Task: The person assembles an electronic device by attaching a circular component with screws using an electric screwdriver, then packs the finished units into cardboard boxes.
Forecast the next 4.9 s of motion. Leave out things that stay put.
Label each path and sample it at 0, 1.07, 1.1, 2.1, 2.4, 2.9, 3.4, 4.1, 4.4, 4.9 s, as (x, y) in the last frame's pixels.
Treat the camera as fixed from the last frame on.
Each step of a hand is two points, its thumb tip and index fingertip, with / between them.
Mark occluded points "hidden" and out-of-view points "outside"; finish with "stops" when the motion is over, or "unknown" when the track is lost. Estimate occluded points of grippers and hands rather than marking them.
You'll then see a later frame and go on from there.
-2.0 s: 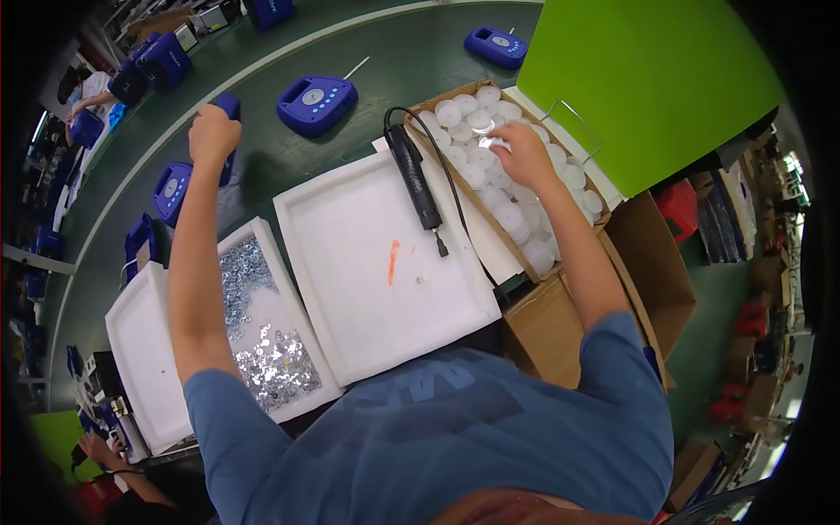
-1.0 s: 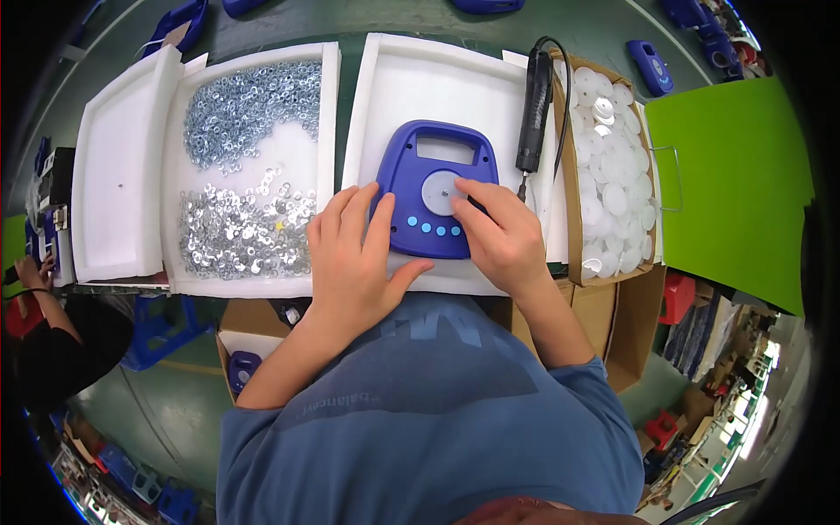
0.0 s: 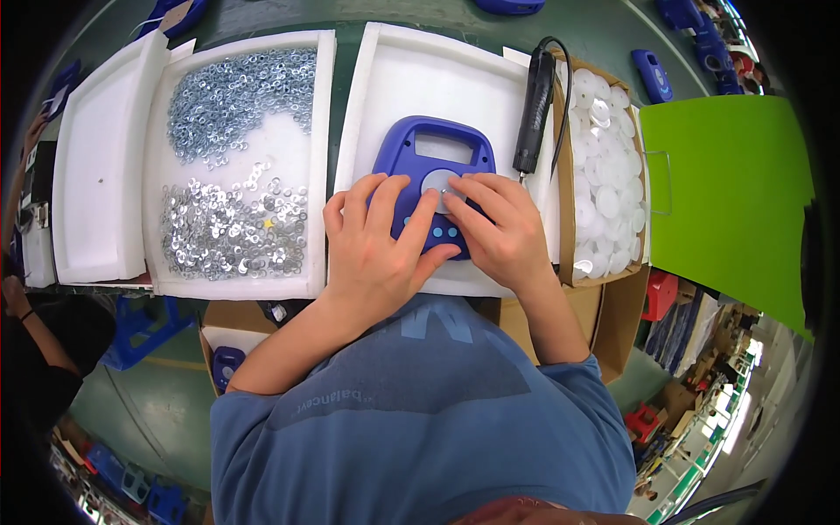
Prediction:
blue device casing: (436, 184) (446, 191) (444, 187) (445, 206) (432, 185) stops
black electric screwdriver: (534, 113) (534, 113) (534, 113) (534, 113) (534, 113) (534, 113) (534, 113) (532, 104) (538, 108) (627, 157)
small metal nut and washer: hidden hidden hidden hidden (434, 156) (447, 191) stops
left hand: (442, 248)/(431, 195) (454, 248)/(441, 207) (454, 247)/(440, 207) (457, 245)/(440, 209) (444, 245)/(433, 209) (444, 244)/(430, 209) (443, 245)/(431, 209) (444, 246)/(431, 211) (444, 243)/(430, 216) (438, 244)/(430, 207)
right hand: (459, 218)/(455, 195) (328, 114)/(311, 105) (315, 110)/(301, 103) (289, 147)/(278, 147) (441, 156)/(435, 151) (466, 200)/(456, 191) (464, 198)/(451, 183) (511, 102)/(541, 91) (523, 103)/(555, 105) (649, 148)/(632, 110)

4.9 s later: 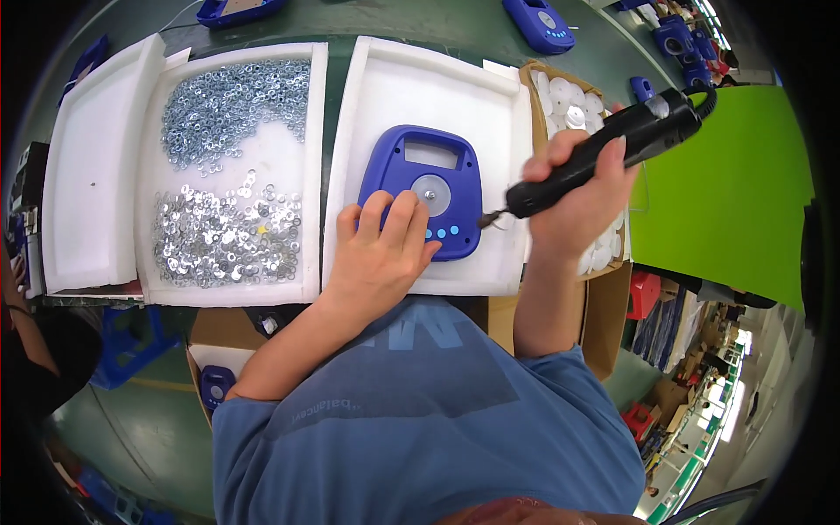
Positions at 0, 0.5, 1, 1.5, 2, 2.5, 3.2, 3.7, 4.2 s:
blue device casing: (423, 190) (419, 189) (421, 188) (421, 189) (418, 189) (439, 194) (460, 180) (469, 181) (471, 179)
black electric screwdriver: (604, 151) (539, 165) (530, 176) (529, 172) (539, 161) (520, 110) (527, 114) stops
translucent plastic disc: (429, 194) (423, 194) (416, 194) (413, 193) (424, 194) (430, 191) (439, 172) (441, 168) (439, 163)
small metal nut and washer: (429, 194) hidden hidden hidden hidden (429, 192) (440, 172) (445, 168) (443, 162)
left hand: (428, 247)/(420, 210) (431, 247)/(424, 210) (431, 246)/(426, 210) (431, 247)/(427, 211) (430, 245)/(425, 209) (392, 258)/(405, 223) (396, 237)/(425, 206) (384, 222)/(428, 190) (396, 218)/(436, 186)
right hand: (623, 141)/(607, 110) (517, 174)/(533, 103) (495, 138)/(519, 119) (487, 136)/(501, 134) (474, 148)/(508, 88) (509, 97)/(525, 104) (470, 235)/(474, 212) (471, 234)/(483, 202) (467, 231)/(469, 195)

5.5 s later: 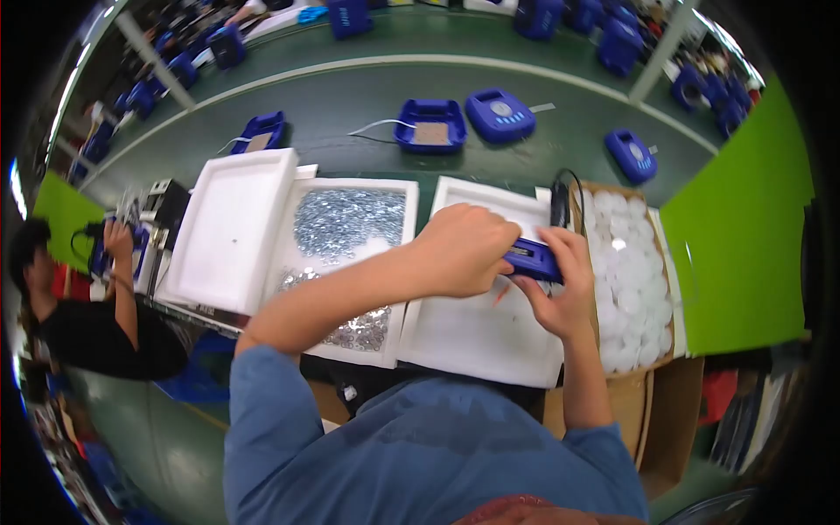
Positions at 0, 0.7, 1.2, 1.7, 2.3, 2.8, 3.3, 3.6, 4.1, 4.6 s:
blue device casing: (528, 259) (346, 114) (358, 130) stops
blue device casing: (430, 126) (430, 126) (439, 121) (518, 161) (478, 292) (482, 298) (484, 299) (480, 305) (479, 313) (474, 298)
translucent plastic disc: hidden hidden hidden (599, 206) (490, 300) (487, 303) (493, 302) (491, 301) stops
small metal nut and washer: hidden hidden hidden hidden hidden hidden hidden hidden (370, 271) (461, 271)
left hand: (500, 262)/(509, 234) (342, 119)/(340, 118) (475, 126)/(470, 117) (477, 139)/(462, 120) (444, 288)/(427, 261) (482, 343)/(477, 311) (490, 346)/(483, 313) (495, 339)/(484, 312) (498, 337)/(485, 310) (490, 339)/(479, 313)
right hand: (532, 273)/(544, 235) (615, 320)/(623, 305) (622, 283)/(629, 274) (597, 226)/(594, 206) (510, 315)/(503, 302) (513, 312)/(501, 296) (490, 273)/(475, 259) (384, 229)/(377, 226) (379, 269)/(371, 266) (468, 275)/(462, 271)

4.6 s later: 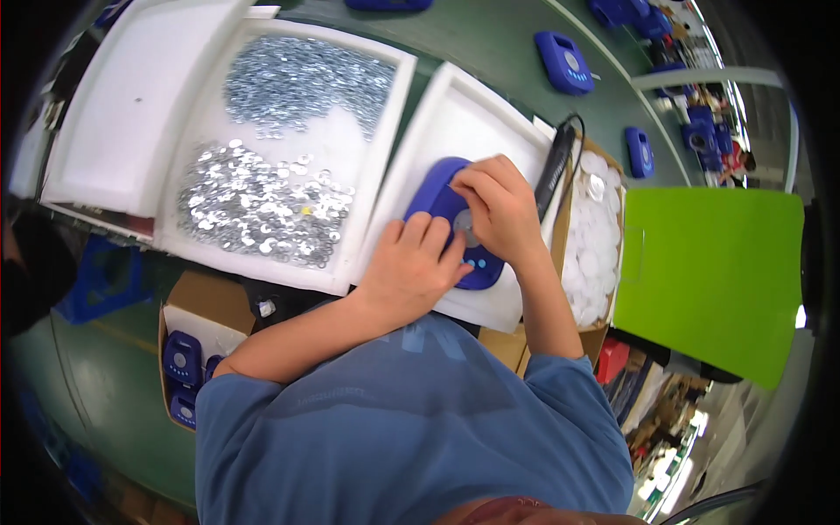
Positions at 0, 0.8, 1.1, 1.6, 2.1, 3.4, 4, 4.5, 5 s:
black electric screwdriver: (554, 168) (554, 168) (554, 168) (564, 173) (599, 251) (577, 223) (625, 240) (549, 177) (556, 178)
translucent plastic disc: (466, 227) (460, 228) (460, 228) (461, 226) (465, 229) (470, 231) (465, 229) (455, 222) (460, 207)
small metal nut and washer: (453, 186) (468, 230) (466, 227) (468, 227) (469, 228) hidden (470, 229) (470, 226) (485, 211)
left hand: (461, 271)/(457, 239) (455, 268)/(459, 239) (454, 268)/(458, 239) (451, 266)/(456, 238) (450, 267)/(462, 238) (453, 267)/(461, 239) (449, 267)/(461, 237) (418, 276)/(443, 252) (431, 269)/(459, 245)
right hand: (459, 192)/(457, 187) (477, 238)/(483, 231) (475, 219)/(482, 217) (552, 169)/(569, 174) (588, 267)/(611, 199) (544, 189)/(564, 187) (618, 213)/(636, 178) (541, 165)/(557, 175) (489, 274)/(496, 254)

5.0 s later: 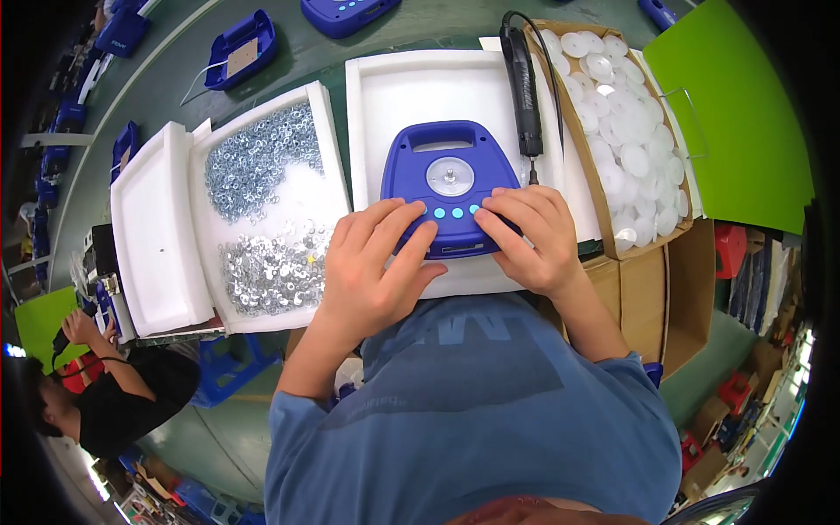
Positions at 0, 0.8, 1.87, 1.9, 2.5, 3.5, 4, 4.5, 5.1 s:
blue device casing: (449, 186) (449, 184) (461, 189) (459, 187) outside outside stops
blue device casing: (241, 50) (241, 50) (241, 50) (241, 50) (241, 50) (279, 22) outside (442, 197) (446, 198)
translucent plastic disc: (449, 176) (451, 173) (459, 164) (457, 163) hidden outside stops
translucent plastic disc: hidden hidden hidden hidden hidden hidden (590, 64) (539, 133) (458, 200)
left hand: (427, 260)/(432, 228) (422, 236)/(436, 206) (422, 204)/(437, 167) (421, 204)/(437, 166) (370, 11)/outside outside outside (393, 193)/(387, 179) (409, 228)/(392, 203)
right hand: (497, 235)/(484, 215) (499, 234)/(489, 200) (490, 194)/(482, 167) (490, 194)/(481, 166) (579, 180)/(597, 150) (622, 113)/(630, 102) (585, 78)/(597, 58) (542, 153)/(549, 121) (464, 182)/(459, 175)

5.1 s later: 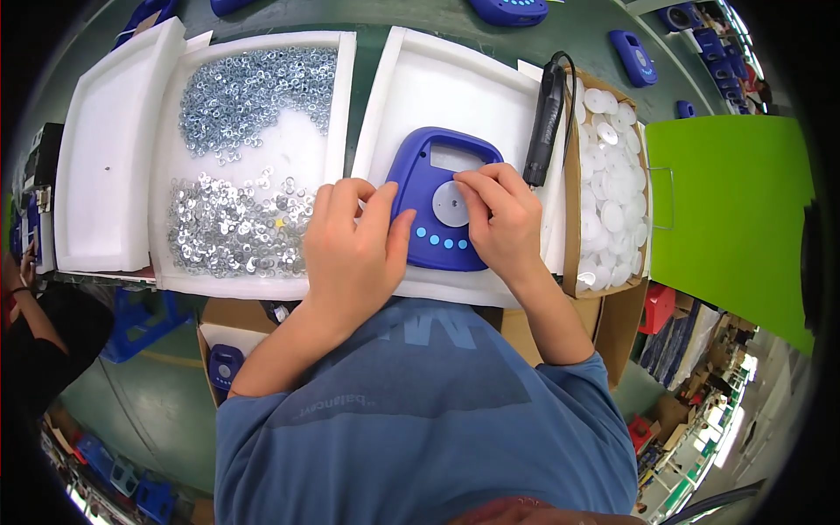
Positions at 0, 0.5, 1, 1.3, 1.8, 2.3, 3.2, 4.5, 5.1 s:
blue device casing: (444, 198) (442, 197) (443, 198) (441, 200) (451, 201) (455, 218) (459, 205) (444, 195) (446, 195)
small metal nut and washer: hidden hidden hidden hidden hidden (279, 167) (290, 137) (453, 204) (455, 199)
left hand: (402, 218)/(395, 187) (430, 242)/(434, 214) (442, 256)/(445, 219) (448, 255)/(446, 220) (459, 245)/(448, 219) (461, 244)/(449, 218) (452, 243)/(454, 213) (442, 243)/(446, 217) (440, 244)/(442, 231)
right hand: (465, 188)/(464, 180) (472, 196)/(472, 182) (489, 211)/(469, 195) (465, 177)/(449, 163) (291, 113)/(283, 107) (289, 156)/(284, 157) (304, 137)/(299, 136) (464, 203)/(467, 197) (527, 124)/(559, 122)

